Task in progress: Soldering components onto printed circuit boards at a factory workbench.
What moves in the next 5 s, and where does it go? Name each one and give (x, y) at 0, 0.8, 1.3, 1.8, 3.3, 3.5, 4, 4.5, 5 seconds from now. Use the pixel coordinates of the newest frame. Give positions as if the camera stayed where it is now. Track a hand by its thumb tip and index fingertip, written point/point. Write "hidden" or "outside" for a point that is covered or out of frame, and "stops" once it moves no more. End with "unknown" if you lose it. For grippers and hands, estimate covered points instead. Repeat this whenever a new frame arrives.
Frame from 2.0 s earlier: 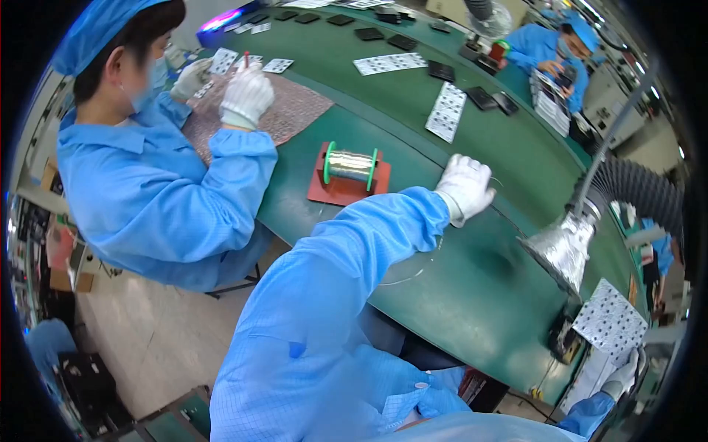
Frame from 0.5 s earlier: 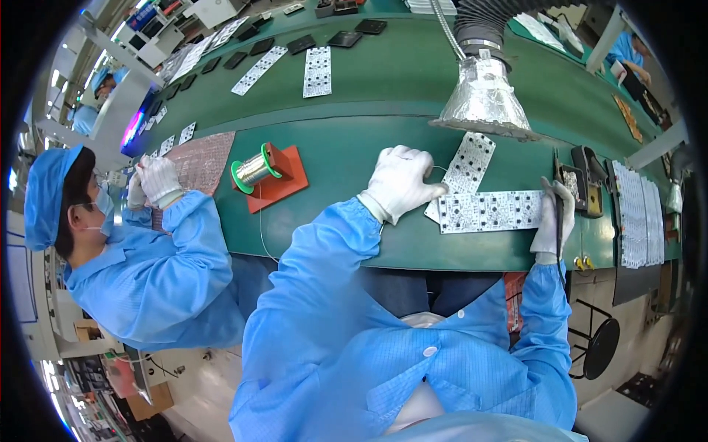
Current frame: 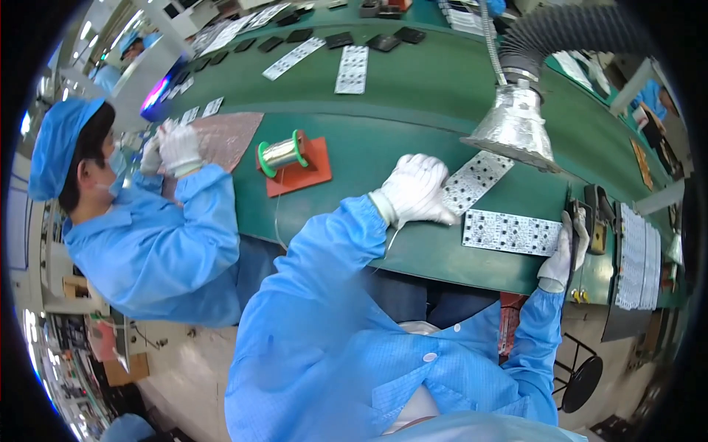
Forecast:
white circuit board panel: (512, 233) (494, 238) (484, 235) (472, 228) stops
white circuit board panel: (473, 181) (474, 167) stops
black soldering iron: (573, 227) (550, 235) (549, 230) (554, 240) (592, 249) (564, 258) (549, 269) (527, 294) (559, 276)
thin solder wire: (389, 245) (392, 218) (378, 221) (347, 229) (366, 228) (364, 225) (479, 253) (501, 253) (490, 262)
left hand: (450, 211)/(435, 182) (427, 163)/(424, 149) (424, 158)/(420, 143) (456, 219)/(461, 224) (488, 248)/(491, 238) (480, 247)/(482, 239) (466, 259)/(468, 253) (487, 261)/(490, 249) (476, 266)/(478, 260)
right hand: (566, 230)/(575, 219) (544, 224)/(546, 214) (544, 220)/(548, 209) (549, 227)/(556, 215) (588, 245)/(594, 242) (565, 260)/(572, 251) (547, 274)/(553, 263) (527, 296)/(535, 289) (561, 282)/(568, 276)

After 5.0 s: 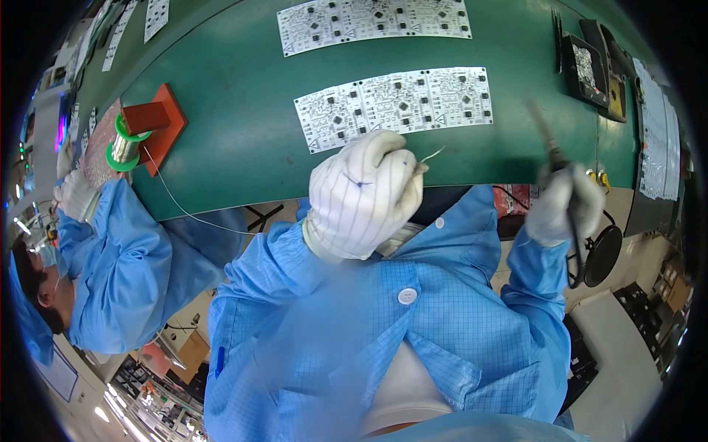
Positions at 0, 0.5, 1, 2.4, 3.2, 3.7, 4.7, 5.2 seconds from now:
white circuit board panel: (393, 104) (394, 103) (418, 102) (402, 101) (402, 101) (402, 101) (394, 70) (397, 73)
black soldering iron: (559, 166) (525, 132) (518, 123) (424, 191) (435, 183) (583, 112) (549, 86) (553, 92)
thin solder wire: (431, 156) (383, 138) (197, 223) (351, 140) (349, 138) (190, 226) (243, 52) (251, 49)
left hand: (410, 166)/(406, 161) (364, 152)/(359, 147) (352, 139)/(344, 136) (332, 153)/(327, 154) (329, 148)/(327, 148) (310, 132)/(300, 129) (288, 91)/(274, 77) (294, 85)/(274, 86)
right hand: (562, 173)/(574, 170) (526, 134)/(532, 124) (524, 128)/(529, 115) (421, 192)/(424, 183) (442, 184)/(441, 177) (570, 104)/(577, 92) (520, 94)/(540, 77) (524, 95)/(541, 77)

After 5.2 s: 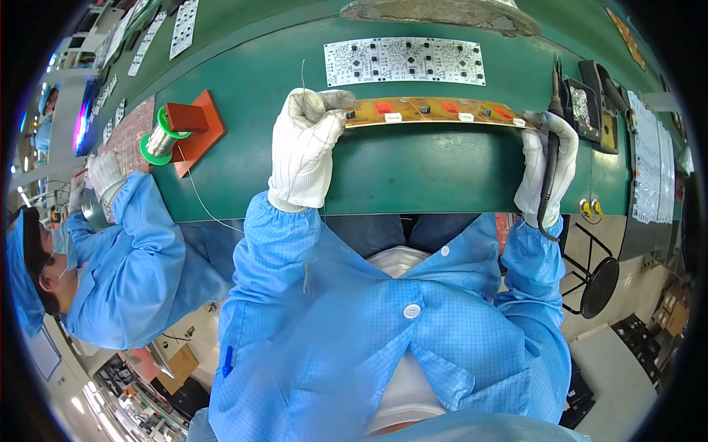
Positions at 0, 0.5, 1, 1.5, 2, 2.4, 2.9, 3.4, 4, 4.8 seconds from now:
white circuit board panel: (431, 112) (361, 176) (230, 9) outside stops
black soldering iron: (554, 127) (514, 140) (512, 136) (517, 131) (526, 133) (528, 127) (532, 127) (534, 125) (531, 120) (533, 136)
thin solder wire: (303, 75) (260, 132) (276, 117) (313, 111) (329, 91) (333, 96) (332, 94) (334, 94) (332, 83) (333, 104)
left hand: (339, 113)/(318, 112) (290, 163)/(277, 166) (211, 41)/(215, 45) (245, 27)/(221, 37) (267, 19)/(247, 21) (270, 20)/(249, 24) (269, 20)/(251, 21) (272, 20)/(252, 22) (268, 19)/(251, 22) (274, 18)/(258, 21)
right hand: (530, 131)/(544, 115) (493, 138)/(499, 125) (493, 131)/(497, 121) (498, 125)/(501, 115) (505, 125)/(509, 114) (509, 119)/(511, 111) (516, 118)/(520, 105) (517, 117)/(521, 105) (509, 118)/(512, 102) (515, 123)/(520, 113)

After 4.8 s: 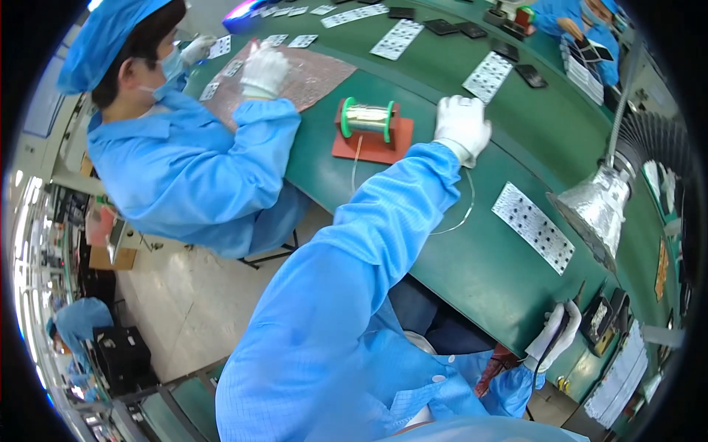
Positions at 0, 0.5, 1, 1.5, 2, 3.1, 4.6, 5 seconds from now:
white circuit board panel: (534, 227) (534, 227) (534, 227) (539, 233) (536, 259) (548, 292) stops
black soldering iron: (565, 318) (564, 315) (566, 315) (564, 312) (561, 318) (572, 341) (571, 336) (572, 334)
thin solder wire: (468, 212) (457, 212) (466, 237) (412, 286) (348, 199) (522, 305) (400, 238) (400, 237)
left hand: (486, 122)/(474, 111) (484, 120)/(473, 112) (502, 156)/(488, 145) (500, 242)/(502, 226) (494, 254)/(497, 227) (510, 302)/(518, 296) (495, 257)/(497, 256) (500, 253)/(497, 251)
right hand: (561, 305)/(566, 300) (558, 305)/(563, 300) (560, 304)/(566, 298) (558, 300)/(564, 294) (556, 308)/(562, 303) (570, 339)/(577, 337) stops

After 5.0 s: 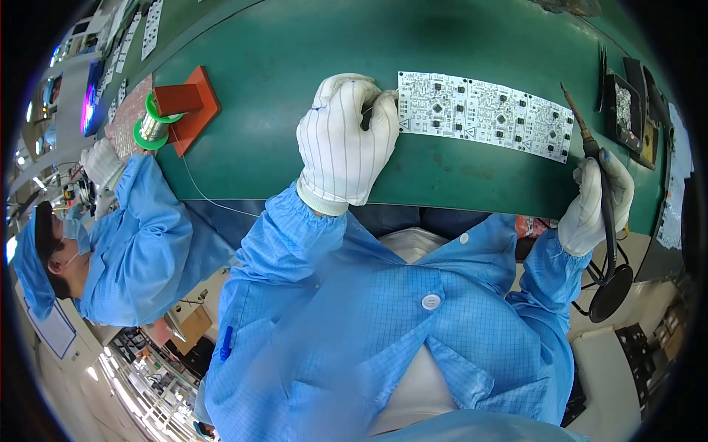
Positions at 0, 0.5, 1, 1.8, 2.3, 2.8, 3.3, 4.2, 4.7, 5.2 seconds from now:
white circuit board panel: (489, 114) (492, 111) (488, 88) (475, 81) (466, 74) (483, 80) (483, 75) (479, 97) (493, 89) (200, 212)
black soldering iron: (595, 155) (596, 141) (611, 142) (608, 132) (607, 125) (610, 133) (613, 138) (604, 149) (604, 146) (594, 133)
thin solder wire: (216, 204) (369, 51) (301, 38) (295, 35) (278, 30) (285, 29) (281, 30) (193, 204) (355, 20) (177, 220)
left hand: (384, 96)/(374, 100) (406, 111)/(390, 91) (358, 78)/(329, 73) (348, 81)/(329, 68) (345, 79)/(314, 63) (335, 67)/(313, 62) (347, 91)/(310, 66) (363, 62)/(364, 63) (396, 56)/(377, 64) (217, 133)/(223, 141)
right hand: (591, 160)/(601, 151) (579, 138)/(585, 124) (583, 132)/(611, 116) (576, 127)/(601, 109) (569, 126)/(600, 107) (572, 132)/(602, 113) (568, 133)/(605, 117) (578, 130)/(598, 105) (584, 125)/(592, 100) (576, 114)/(582, 92)

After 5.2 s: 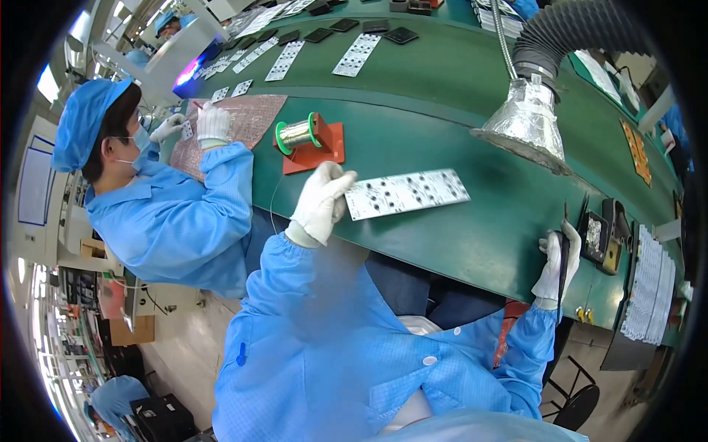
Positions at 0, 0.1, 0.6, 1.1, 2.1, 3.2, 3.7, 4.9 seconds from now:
white circuit board panel: (406, 193) (399, 166) (451, 74) (451, 74) (451, 74) hidden hidden hidden
black soldering iron: (564, 243) (562, 244) (563, 248) (563, 254) (626, 242) stops
thin solder wire: (272, 210) (272, 206) (417, 184) (389, 98) (510, 248) hidden hidden hidden
white circuit board panel: hidden hidden hidden hidden hidden (494, 358) (494, 358) (500, 374)
left hand: (353, 174)/(345, 182) (348, 158)/(337, 163) (410, 90)/(399, 91) (406, 114)/(395, 114) (507, 259)/(491, 250) (559, 281)/(557, 284) (540, 269)/(539, 248) (547, 282)/(548, 271)
right hand: (554, 234)/(561, 222) (552, 234)/(559, 223) (553, 237)/(561, 226) (556, 236)/(570, 226) (546, 299)/(561, 286) (484, 349)/(482, 350) (505, 335)/(503, 337) (508, 359)/(506, 359)

